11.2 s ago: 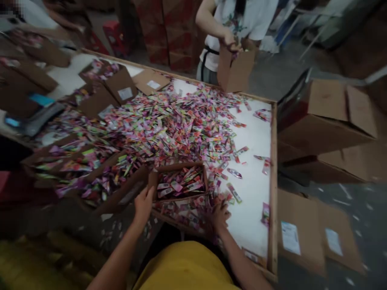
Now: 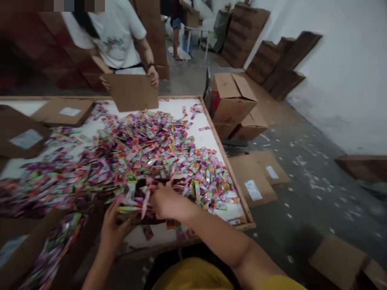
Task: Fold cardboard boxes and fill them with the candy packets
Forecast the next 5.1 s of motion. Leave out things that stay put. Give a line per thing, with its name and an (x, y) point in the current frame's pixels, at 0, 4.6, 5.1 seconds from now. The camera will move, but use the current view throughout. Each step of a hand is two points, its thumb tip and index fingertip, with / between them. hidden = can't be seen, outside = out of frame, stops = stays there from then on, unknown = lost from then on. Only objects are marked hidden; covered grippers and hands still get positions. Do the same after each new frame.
small brown cardboard box: (145, 205) (53, 265) (53, 265)
small brown cardboard box: hidden (233, 193) (168, 224)
left hand: (133, 213)/(125, 198) (171, 174)/(164, 165) (116, 225)/(110, 208)
right hand: (155, 211)/(153, 205) (269, 207)/(267, 200) (213, 206)/(200, 198)

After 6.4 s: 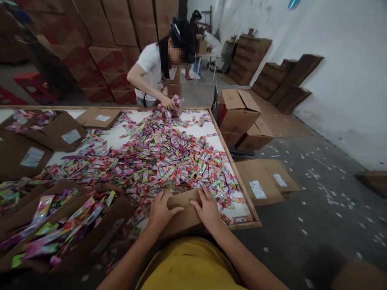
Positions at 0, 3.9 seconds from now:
small brown cardboard box: (184, 214) (172, 201)
left hand: (180, 208)/(173, 200) (220, 215)/(211, 205)
right hand: (192, 201)/(196, 190) (215, 195)/(216, 184)

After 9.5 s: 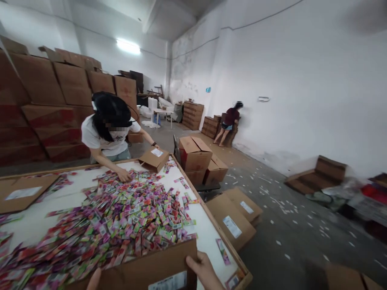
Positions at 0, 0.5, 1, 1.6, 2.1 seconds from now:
small brown cardboard box: (148, 272) (154, 283) outside outside outside
right hand: (189, 255)/(182, 251) (187, 268)/(182, 259) outside/(178, 255) outside/(175, 288) outside

